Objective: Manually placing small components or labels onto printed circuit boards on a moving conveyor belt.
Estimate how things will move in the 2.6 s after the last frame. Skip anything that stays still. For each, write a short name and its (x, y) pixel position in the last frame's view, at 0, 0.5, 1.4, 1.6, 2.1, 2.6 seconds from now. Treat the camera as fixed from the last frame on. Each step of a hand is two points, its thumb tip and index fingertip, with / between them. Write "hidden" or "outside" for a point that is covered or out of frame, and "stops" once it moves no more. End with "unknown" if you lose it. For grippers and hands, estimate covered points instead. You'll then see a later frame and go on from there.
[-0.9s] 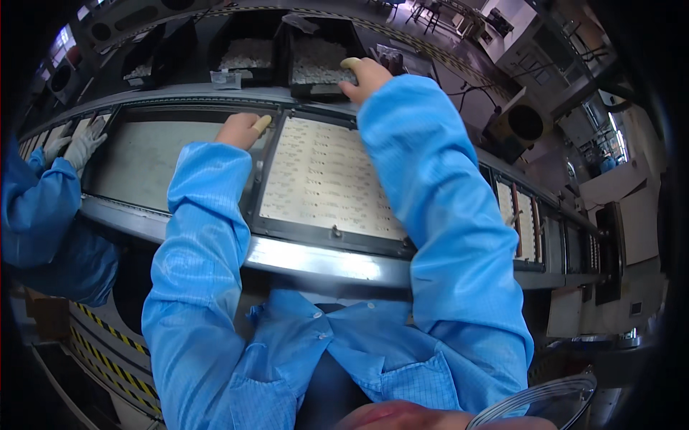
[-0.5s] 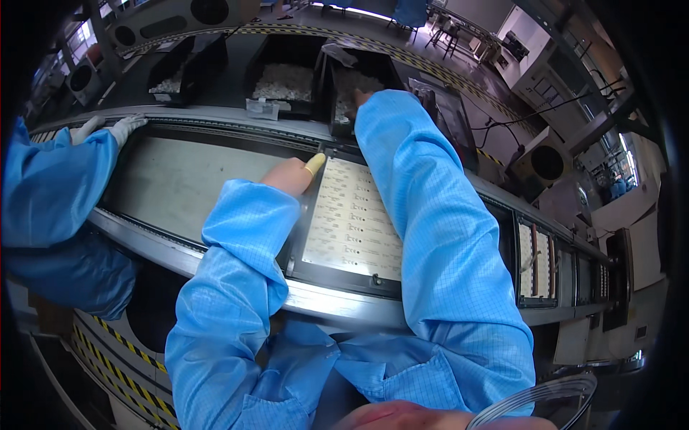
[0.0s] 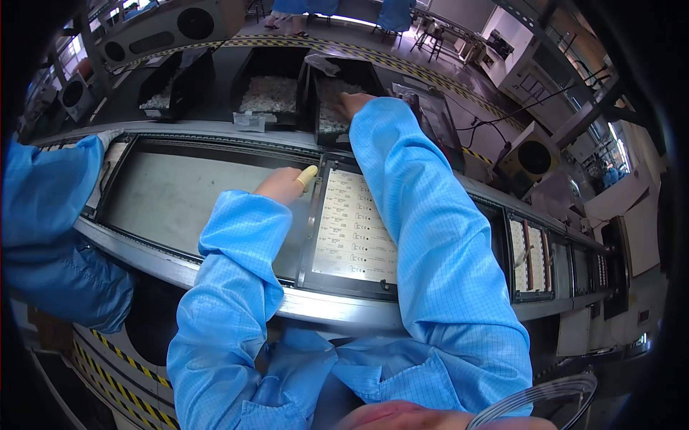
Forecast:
handful of small white components: (340, 103) (380, 203) (400, 220) stops
small white component: hidden hidden hidden hidden (377, 179) (358, 162)
left hand: (311, 172)/(303, 189) (313, 168)/(305, 183) (373, 197)/(377, 190) (378, 202)/(380, 195) (376, 184)/(376, 177) (357, 162)/(359, 157)
right hand: (334, 106)/(345, 104) (375, 202)/(379, 195) (397, 204)/(393, 195) (403, 198)/(401, 192) (426, 182)/(425, 179) (418, 184)/(417, 179)

